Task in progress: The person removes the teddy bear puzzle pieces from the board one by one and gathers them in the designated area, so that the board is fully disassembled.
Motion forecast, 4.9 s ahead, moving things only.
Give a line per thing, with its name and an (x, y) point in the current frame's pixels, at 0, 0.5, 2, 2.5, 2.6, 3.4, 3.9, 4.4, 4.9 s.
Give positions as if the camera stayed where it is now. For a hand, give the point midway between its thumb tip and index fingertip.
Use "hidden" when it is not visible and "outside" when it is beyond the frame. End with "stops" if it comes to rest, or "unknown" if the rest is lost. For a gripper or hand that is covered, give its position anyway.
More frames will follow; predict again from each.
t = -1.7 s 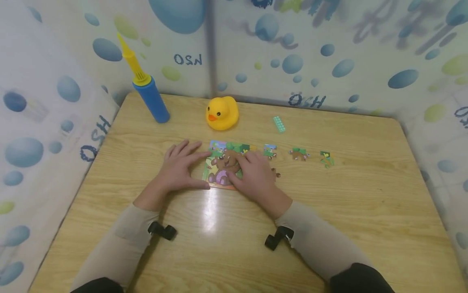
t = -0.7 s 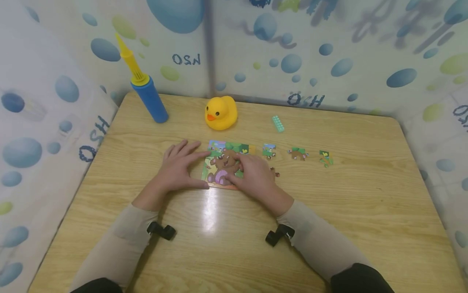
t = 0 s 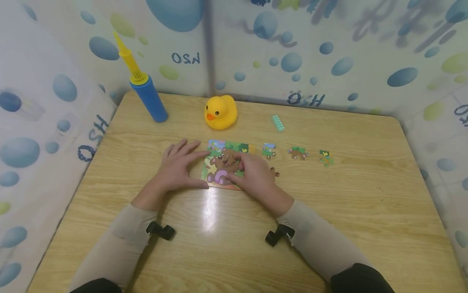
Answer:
brown puzzle piece with bear's chest: (228, 165) (228, 165) (228, 167) (231, 169) (236, 170) (290, 174) (299, 174) stops
right hand: (225, 166) (227, 169) (225, 170) (232, 171) (236, 171) (290, 177) (298, 180) (298, 176) (299, 175)

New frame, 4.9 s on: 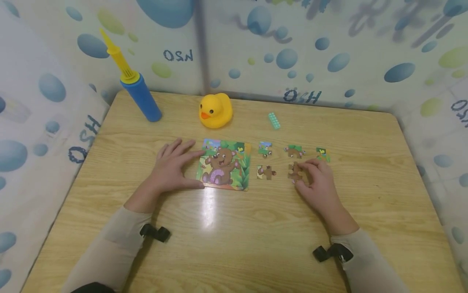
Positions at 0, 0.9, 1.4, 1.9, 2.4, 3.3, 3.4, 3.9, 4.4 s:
right hand: (296, 173) (287, 170) (246, 173) (236, 167) stops

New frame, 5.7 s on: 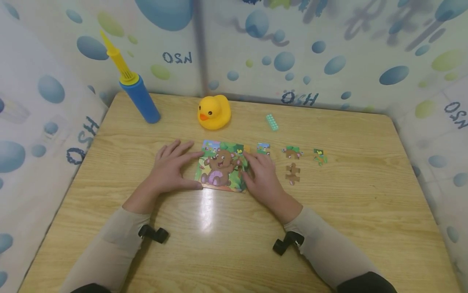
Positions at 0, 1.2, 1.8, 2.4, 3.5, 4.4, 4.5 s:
puzzle piece with bear's paw and leaves: (240, 164) (279, 167) (309, 172) (319, 176) stops
right hand: (238, 163) (279, 169) (310, 174) (320, 181) (321, 181) (306, 174) (299, 175)

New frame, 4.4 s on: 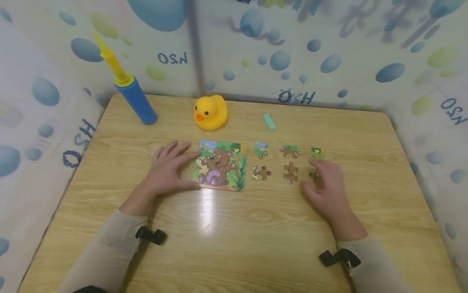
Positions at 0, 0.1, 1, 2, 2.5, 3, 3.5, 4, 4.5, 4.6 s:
right hand: (303, 173) (297, 174) (233, 182) (197, 171) stops

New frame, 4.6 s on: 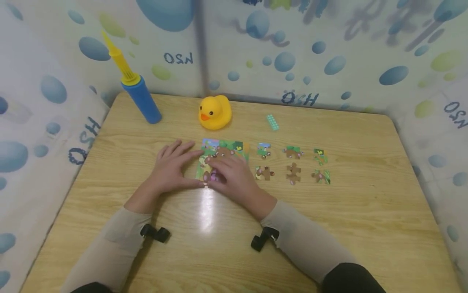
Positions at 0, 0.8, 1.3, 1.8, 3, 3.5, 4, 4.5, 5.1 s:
yellow-green corner puzzle piece with bear's foot: (208, 177) (240, 190) (258, 197) (262, 205) (259, 209) stops
right hand: (203, 173) (238, 194) (256, 204) (259, 210) (252, 193) (232, 185) (222, 178) stops

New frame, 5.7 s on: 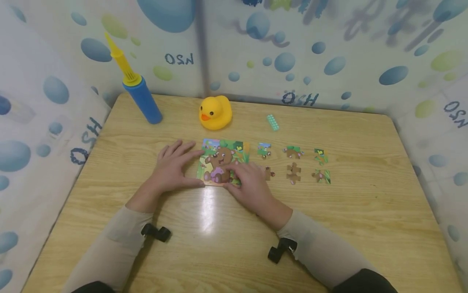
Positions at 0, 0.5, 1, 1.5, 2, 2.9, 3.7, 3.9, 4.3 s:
purple and brown puzzle piece with bear's belly: (221, 177) (222, 177) (222, 177) (229, 176) (265, 185) (289, 205) stops
right hand: (219, 178) (221, 179) (222, 176) (233, 172) (268, 179) (292, 198) (289, 208) (289, 207) (286, 198)

